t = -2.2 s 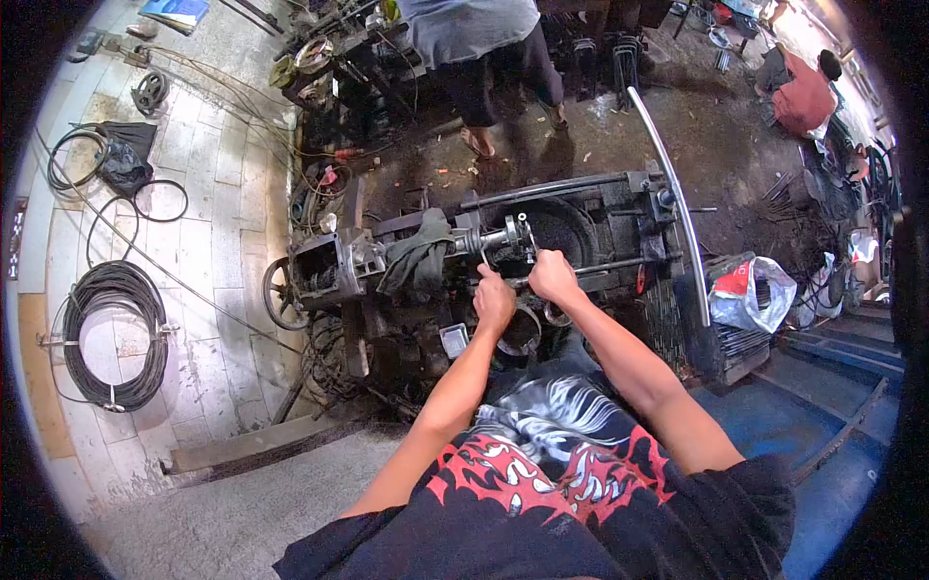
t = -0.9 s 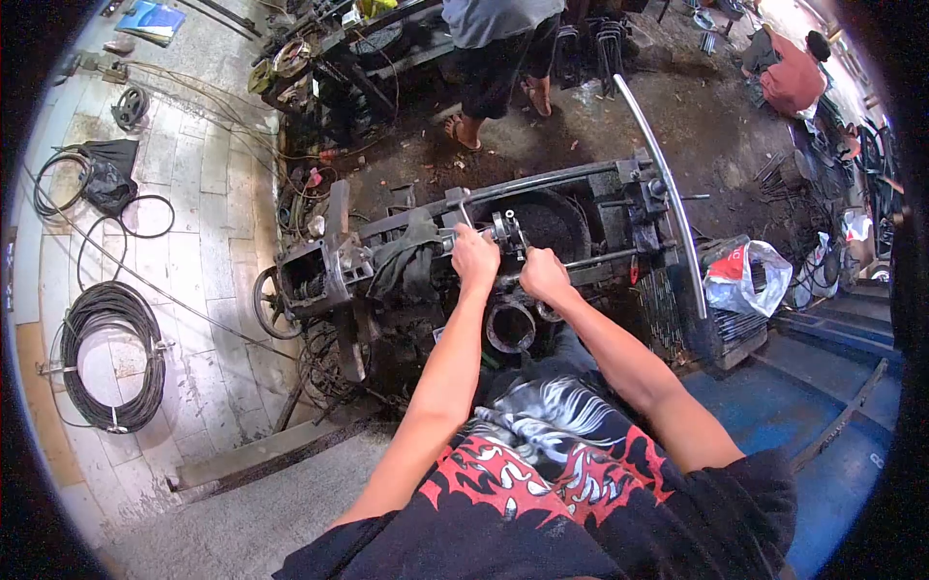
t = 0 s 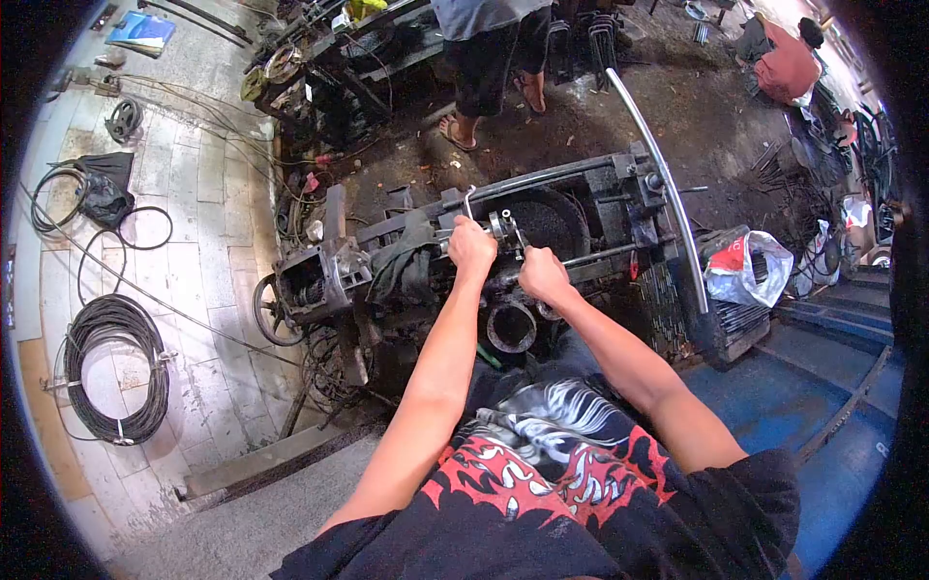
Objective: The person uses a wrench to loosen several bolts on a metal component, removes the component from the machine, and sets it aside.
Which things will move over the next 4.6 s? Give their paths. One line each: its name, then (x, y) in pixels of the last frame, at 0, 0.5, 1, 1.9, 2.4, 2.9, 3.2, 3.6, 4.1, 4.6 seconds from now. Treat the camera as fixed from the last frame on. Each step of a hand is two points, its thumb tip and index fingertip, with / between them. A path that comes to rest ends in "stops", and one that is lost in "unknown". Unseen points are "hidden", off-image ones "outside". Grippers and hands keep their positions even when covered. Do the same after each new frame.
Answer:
silver offset ring wrench: (470, 222) (471, 224) (478, 232) (472, 232) (474, 232) (480, 277) (485, 272) (474, 273) (479, 278) (491, 272)
left hand: (485, 236)/(464, 228) (487, 239)/(464, 233) (491, 243)/(468, 237) (488, 238)/(467, 238) (490, 241)/(468, 239) (486, 273)/(476, 279) (492, 270)/(484, 274) (488, 268)/(481, 268) (493, 265)/(488, 270) (498, 276)/(486, 272)

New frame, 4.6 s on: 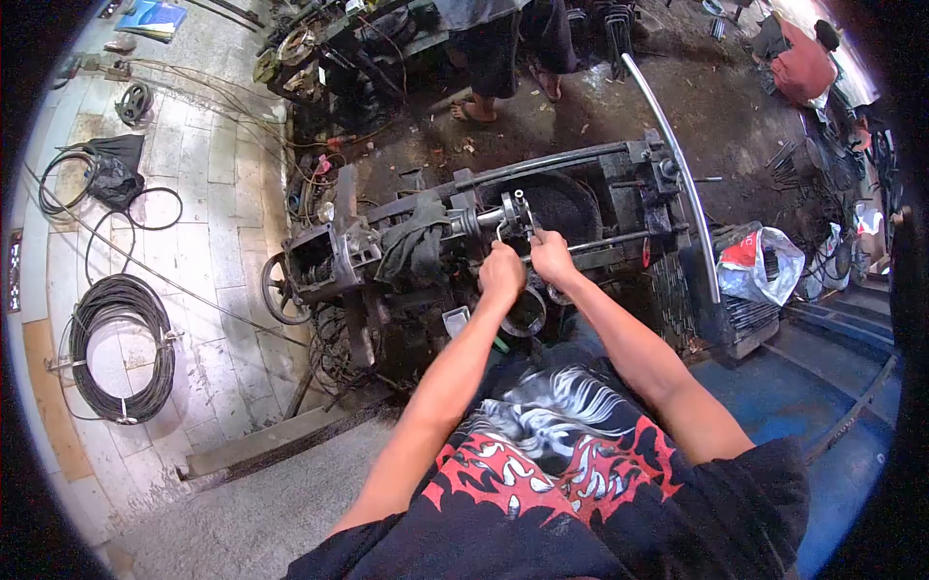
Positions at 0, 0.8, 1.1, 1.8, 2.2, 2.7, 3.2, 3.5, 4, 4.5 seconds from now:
silver offset ring wrench: (502, 252) (484, 249) (484, 255) (488, 256) (501, 255) (497, 259) (490, 261) (495, 256) (507, 261) (491, 250)
left hand: (509, 257)/(497, 253) (488, 243)/(489, 247) (496, 257)/(495, 254) (504, 241)/(509, 245) (508, 241)/(495, 220) (500, 247)/(492, 225) (500, 238)/(505, 232) (502, 240)/(492, 221) (517, 254)/(496, 235) (496, 246)/(489, 247)

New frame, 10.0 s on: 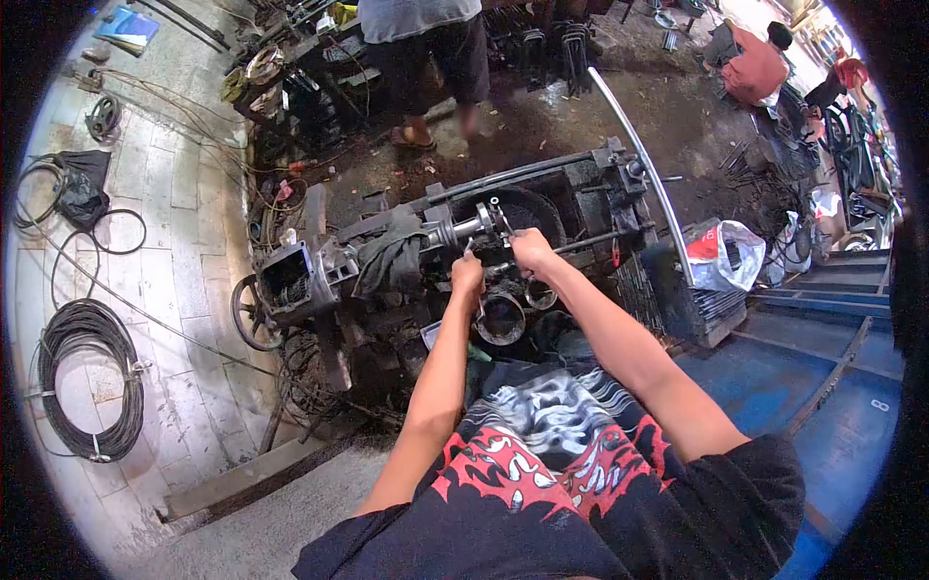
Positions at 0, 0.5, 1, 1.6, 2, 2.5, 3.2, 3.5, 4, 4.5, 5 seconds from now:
left hand: (470, 247)/(482, 267) (479, 231)/(488, 249) (477, 234)/(479, 251) (477, 232)/(480, 250) (481, 237)/(480, 250) (479, 237)/(476, 245) (472, 249)/(475, 262) (471, 247)/(477, 265) (483, 240)/(486, 255) (482, 242)/(490, 256) (480, 248)/(473, 250)
right hand: (508, 240)/(507, 253) (511, 244)/(508, 244) (512, 241)/(509, 243) (511, 242)/(508, 242) (511, 236)/(506, 246) (503, 222)/(504, 226) (507, 225)/(507, 232) (505, 229)/(505, 236) (510, 228)/(508, 235) (508, 230)/(507, 238) (503, 223)/(502, 230)

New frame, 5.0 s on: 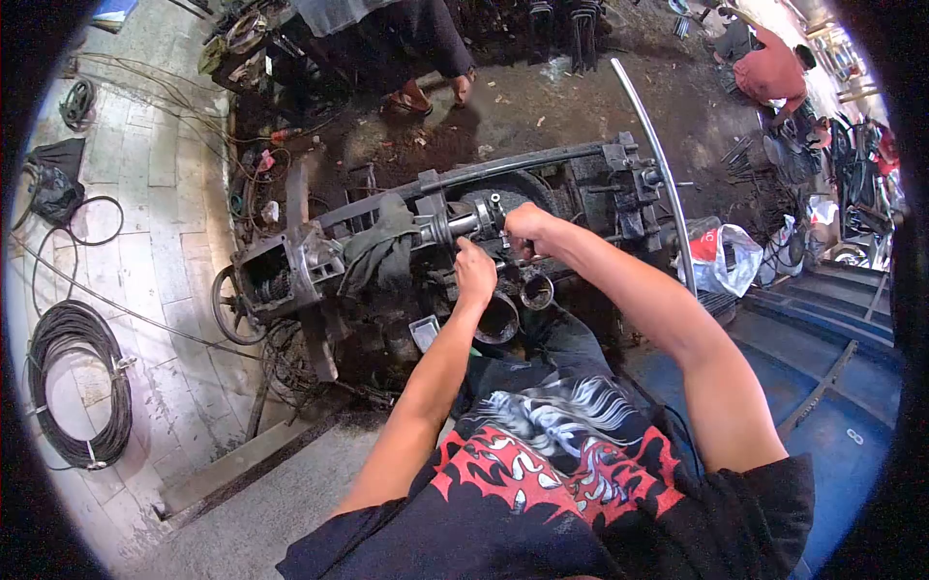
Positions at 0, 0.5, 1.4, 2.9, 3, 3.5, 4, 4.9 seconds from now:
left hand: (476, 248)/(469, 248) (469, 240)/(470, 250) (469, 237)/(472, 250) (474, 251)/(493, 263) (474, 250)/(491, 264) (488, 254)/(477, 267) (477, 256)/(472, 265) (479, 261)/(480, 272)
right hand: (505, 227)/(504, 235) (504, 229)/(508, 232) (512, 234)/(510, 246) (512, 239)/(512, 253) (511, 239)/(511, 252) (508, 229)/(511, 236) stops

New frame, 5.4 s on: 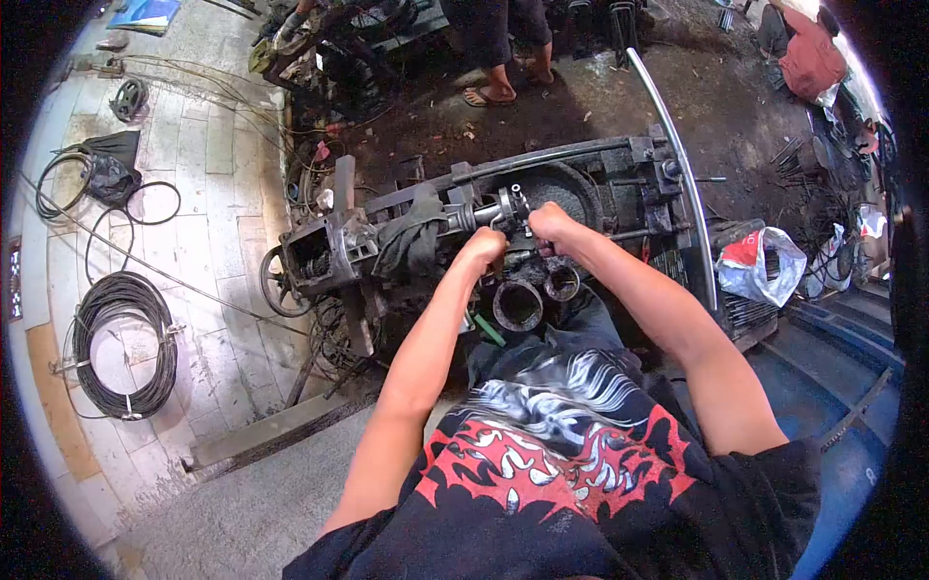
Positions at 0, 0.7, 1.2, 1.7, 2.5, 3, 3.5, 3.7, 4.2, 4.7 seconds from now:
silver offset ring wrench: (489, 249) (502, 263) (508, 264) (498, 254) (470, 257) (487, 256) (485, 260) (490, 252) stops
slim steel wrench: (531, 216) (532, 221) (533, 222) (532, 220) (552, 240) (564, 219) (549, 212) stops
left hand: (505, 244)/(508, 253) (507, 258)/(496, 250) (499, 244)/(515, 248) (496, 238)/(504, 259) (476, 251)/(478, 256) (494, 254)/(501, 258) (490, 259)/(495, 264) (495, 248)/(500, 253) (487, 245)/(496, 253) (488, 241)/(494, 251)
right hand: (533, 223)/(529, 230) (531, 227)/(530, 237) (530, 226)/(531, 235) (532, 226)/(533, 235) (547, 244)/(540, 248) (569, 223)/(569, 224) (557, 223)/(560, 221) stops

